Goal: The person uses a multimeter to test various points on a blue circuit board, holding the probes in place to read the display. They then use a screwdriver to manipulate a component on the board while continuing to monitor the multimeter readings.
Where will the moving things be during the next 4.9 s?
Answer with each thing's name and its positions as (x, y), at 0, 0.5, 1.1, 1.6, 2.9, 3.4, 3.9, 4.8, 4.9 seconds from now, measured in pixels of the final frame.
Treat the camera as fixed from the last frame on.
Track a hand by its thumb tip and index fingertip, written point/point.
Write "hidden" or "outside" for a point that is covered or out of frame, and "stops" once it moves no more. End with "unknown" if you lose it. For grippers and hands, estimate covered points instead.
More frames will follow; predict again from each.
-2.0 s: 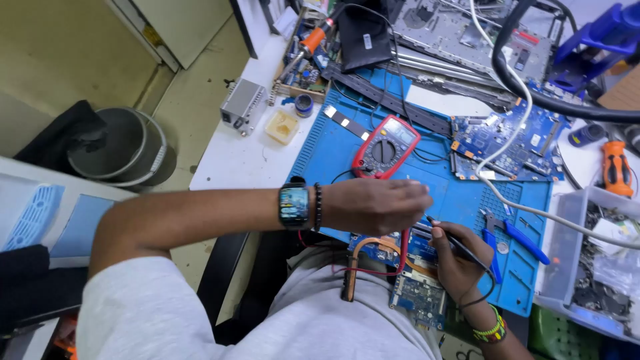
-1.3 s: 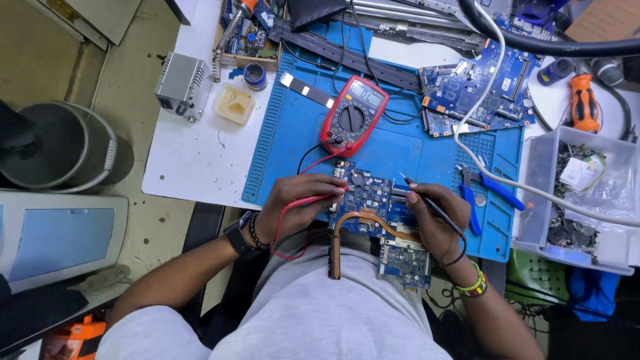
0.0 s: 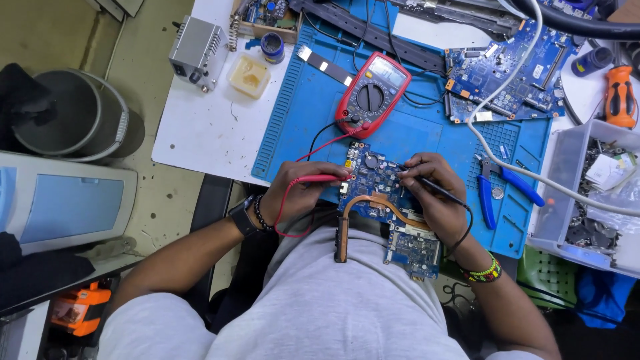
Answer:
black multimeter probe: (432, 186) (447, 174) (431, 183) (431, 171) (432, 169) (433, 169) (434, 169) (445, 177) (435, 172)
right hand: (406, 175)/(404, 173) (431, 173)/(428, 172) (405, 182)/(407, 179) (401, 171)/(400, 173) (406, 166)/(405, 170) (408, 165)/(407, 169) (409, 166)/(408, 168) (413, 170)/(417, 169) (404, 171)/(403, 171)

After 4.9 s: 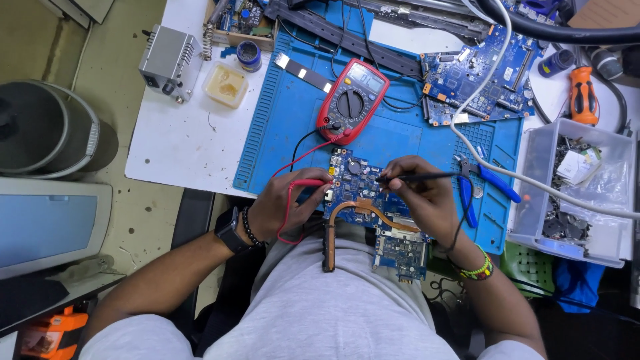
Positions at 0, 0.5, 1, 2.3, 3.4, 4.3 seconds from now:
black multimeter probe: (418, 177) (406, 157) (409, 160) stops
right hand: (388, 177)/(387, 177) (384, 158)/(382, 167) (390, 155)/(388, 164) (382, 161)/(383, 169) stops

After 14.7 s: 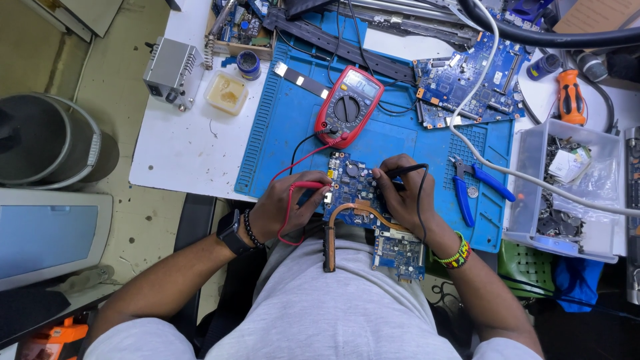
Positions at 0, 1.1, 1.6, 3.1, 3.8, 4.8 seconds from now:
black multimeter probe: (401, 171) (401, 171) (401, 172) (417, 173) (410, 172) (409, 175)
right hand: (378, 168)/(381, 174) (378, 168)/(381, 174) (378, 167)/(381, 174) (388, 174)/(390, 183) stops

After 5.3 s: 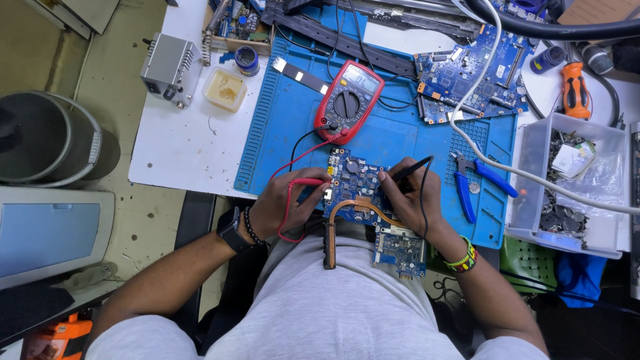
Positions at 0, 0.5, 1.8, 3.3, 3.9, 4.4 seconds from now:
black multimeter probe: (408, 171) (410, 183) (403, 176) (402, 178) (406, 180) (431, 166)
right hand: (382, 171)/(388, 179) (380, 177)/(384, 186) (378, 176)/(382, 182) (375, 176)/(381, 183) (378, 177)/(382, 183) (403, 177)/(400, 166)

